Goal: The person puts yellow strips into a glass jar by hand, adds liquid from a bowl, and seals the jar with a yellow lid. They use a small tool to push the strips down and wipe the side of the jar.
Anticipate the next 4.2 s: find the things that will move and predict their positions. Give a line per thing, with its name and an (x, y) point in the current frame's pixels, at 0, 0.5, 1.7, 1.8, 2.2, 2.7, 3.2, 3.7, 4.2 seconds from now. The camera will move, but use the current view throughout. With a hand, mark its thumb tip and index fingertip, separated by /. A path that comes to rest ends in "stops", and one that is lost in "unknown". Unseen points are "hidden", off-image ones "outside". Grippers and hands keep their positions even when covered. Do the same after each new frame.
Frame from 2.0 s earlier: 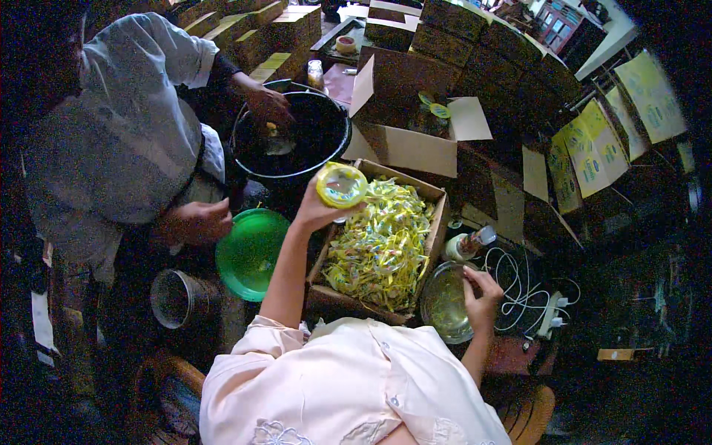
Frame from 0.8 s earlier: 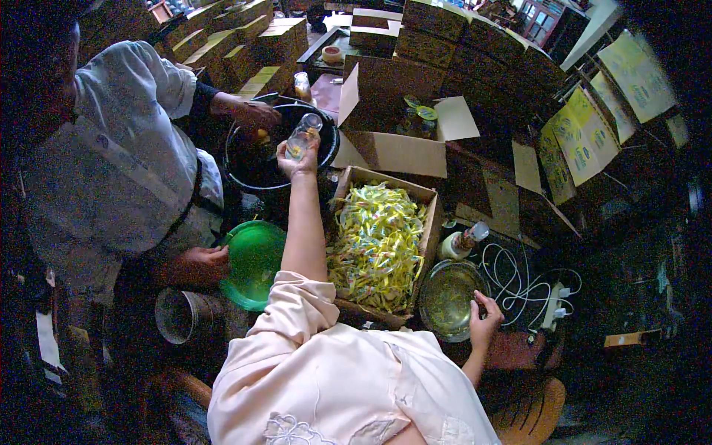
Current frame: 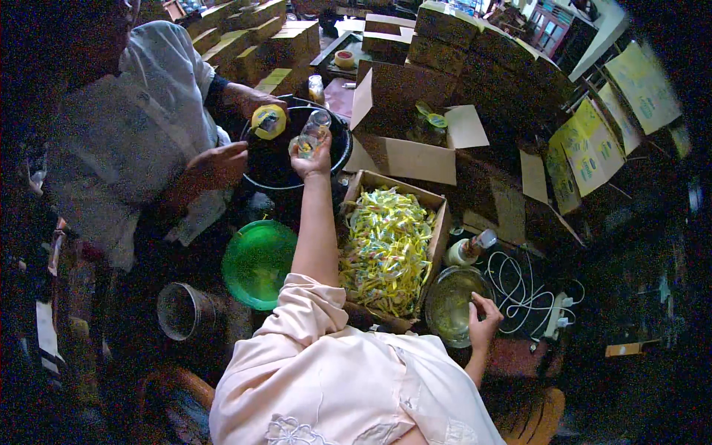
clear plastic cup with yellow rim: (311, 133) (316, 140) (304, 144) (300, 145) (296, 151) (301, 151) (304, 155) (373, 202) (396, 254)
small metal knife blade: (474, 299) (469, 297) (468, 296) (467, 293) (467, 292) (467, 294) (468, 305) (468, 309) (428, 257)
left hand: (290, 145)/(293, 138) (296, 146)/(306, 133) (291, 144)/(296, 134) (286, 146)/(291, 135) (282, 151)/(289, 140) (285, 150)/(299, 134) (282, 154)/(298, 137) (371, 192)/(367, 174) (405, 276)/(395, 230)
right hand: (474, 304)/(475, 295) (470, 301)/(472, 292) (469, 302)/(471, 291) (467, 301)/(469, 290) (469, 298)/(471, 287) (467, 302)/(470, 290) (468, 311)/(472, 299) (463, 316)/(472, 302) (447, 273)/(442, 263)

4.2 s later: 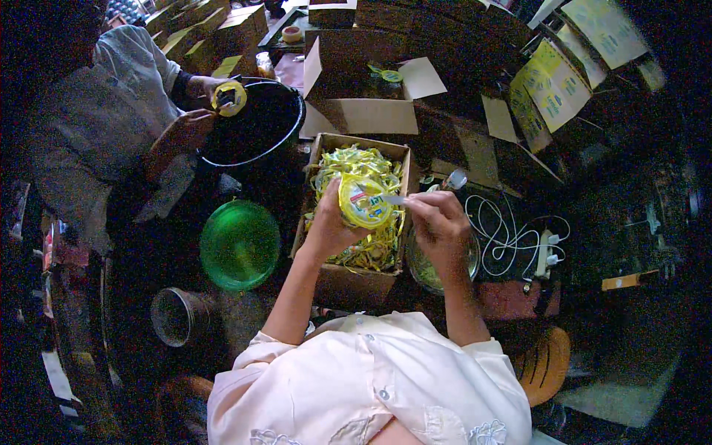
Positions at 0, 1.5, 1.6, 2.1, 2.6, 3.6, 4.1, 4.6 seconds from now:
clear plastic cup with yellow rim: (363, 205) (354, 213) (355, 216) (362, 232) (368, 221) (369, 223) (371, 206) (363, 175)
small metal knife blade: (394, 199) (367, 213) (366, 216) (370, 222) (379, 214) (383, 217) (384, 197) (389, 170)
left hand: (376, 225)/(357, 181) (372, 231)/(342, 198) (363, 234)/(339, 203) (372, 253)/(352, 218) (376, 240)/(366, 208) (380, 243)/(361, 204) (377, 218)/(370, 192) (387, 184)/(361, 153)
right hand: (417, 213)/(409, 202) (394, 227)/(382, 215) (393, 229)/(380, 217) (388, 230)/(383, 214) (396, 221)/(391, 203) (392, 220)/(393, 199) (394, 208)/(398, 186) (412, 189)/(403, 176)

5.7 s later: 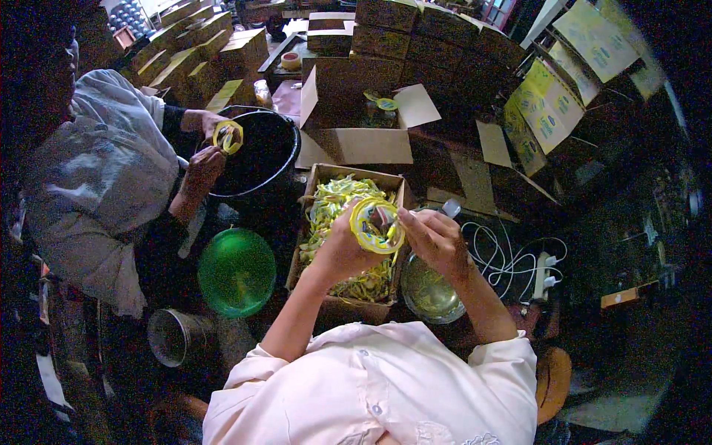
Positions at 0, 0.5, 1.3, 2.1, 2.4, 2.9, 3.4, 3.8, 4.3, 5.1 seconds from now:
clear plastic cup with yellow rim: (376, 226) (379, 234) (379, 233) (366, 235) (369, 243) (368, 241) (364, 227) (363, 230) (363, 230) (365, 236)
small metal knife blade: (390, 216) (395, 224) (388, 220) (375, 225) (380, 229) (387, 220) (389, 215) (387, 219) stops
left hand: (390, 246)/(385, 212) (391, 257)/(391, 227) (383, 259)/(376, 207) (374, 259)/(359, 212) (378, 268)/(376, 222) (370, 268)/(375, 219) (380, 249)/(359, 198) (377, 249)/(354, 200) (373, 258)/(363, 205) (376, 262)/(368, 209)
right hand: (407, 227)/(402, 211) (409, 231)/(407, 210) (411, 227)/(404, 209) (395, 228)/(386, 207) (397, 234)/(390, 216) (397, 229)/(391, 210) (398, 224)/(397, 192) (402, 228)/(398, 201) (397, 228)/(395, 207) (404, 233)/(394, 213)

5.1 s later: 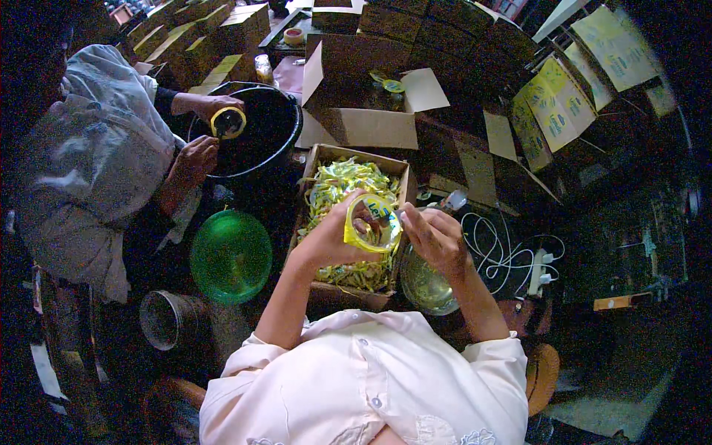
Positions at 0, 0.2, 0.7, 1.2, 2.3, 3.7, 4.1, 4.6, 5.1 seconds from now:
clear plastic cup with yellow rim: (370, 225) (376, 235) (371, 254) (361, 250) (374, 237) (341, 247) (338, 252) (338, 218) (323, 237)
small metal knife blade: (393, 211) (393, 219) (383, 230) (376, 226) (382, 224) (368, 204) (378, 212) (391, 224) (380, 241)
left hand: (380, 253)/(374, 197) (384, 272)/(388, 211) (373, 281)/(390, 257) (354, 275)/(383, 253) (375, 269)/(387, 223) (339, 273)/(347, 220) (348, 280)/(350, 233) (351, 255)/(334, 199) (348, 248)/(308, 204)
right hand: (411, 224)/(404, 204) (408, 226)/(401, 206) (404, 230)/(399, 220) (397, 227)/(391, 217) (404, 230)/(395, 214) (390, 222)/(368, 189) (393, 248)/(376, 221) (405, 238)/(402, 212) (382, 246)/(384, 240)

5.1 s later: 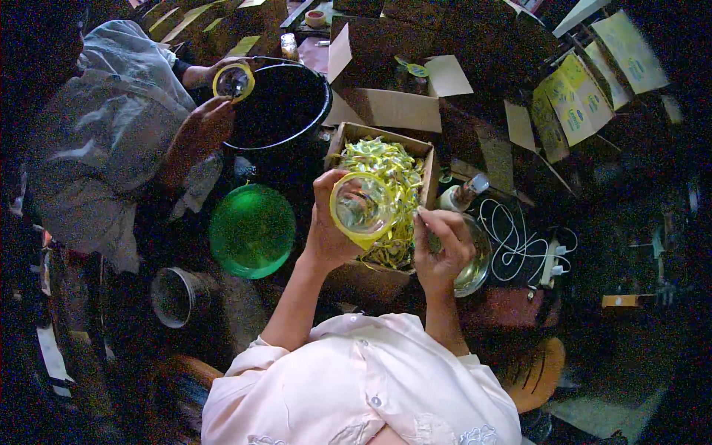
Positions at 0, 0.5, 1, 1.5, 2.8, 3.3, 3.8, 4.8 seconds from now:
clear plastic cup with yellow rim: (362, 207) (344, 221) (346, 207) (352, 191) (364, 202) stops
small metal knife blade: (417, 214) (366, 221) (399, 191) (386, 195) (398, 195) (399, 191) (398, 199) (395, 196)
left hand: (384, 220)/(349, 174) (361, 239)/(335, 192) (365, 225)/(341, 179) (366, 212)/(339, 170) (372, 232)/(360, 177) (375, 237)/(365, 179) (371, 234)/(361, 182) (374, 235)/(364, 186)
right hand: (418, 219)/(422, 212) (382, 238)/(375, 226) (402, 204)/(406, 195) (383, 206)/(389, 194) (397, 209)/(400, 198) (400, 208)/(402, 196) (398, 213)/(401, 202) (392, 210)/(398, 201)

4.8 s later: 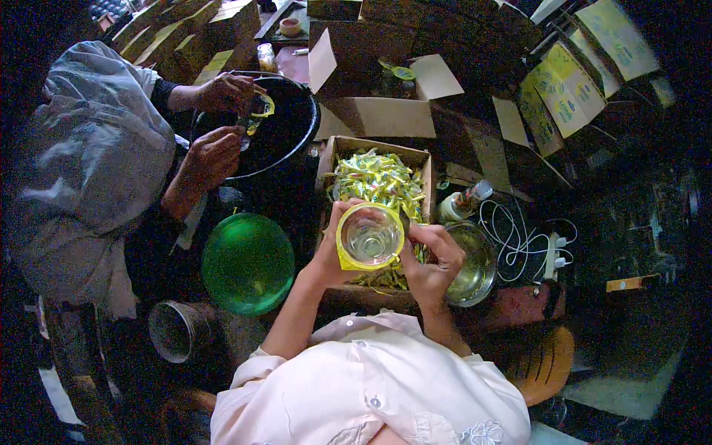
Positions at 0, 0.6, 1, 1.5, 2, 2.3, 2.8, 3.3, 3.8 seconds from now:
left hand: (383, 264)/(368, 213) (380, 277)/(365, 210) (388, 262)/(366, 203) (388, 266)/(372, 208) (392, 249)/(365, 200) (390, 257)/(366, 205) (388, 253)/(367, 203) (390, 267)/(376, 213) (385, 264)/(367, 216)

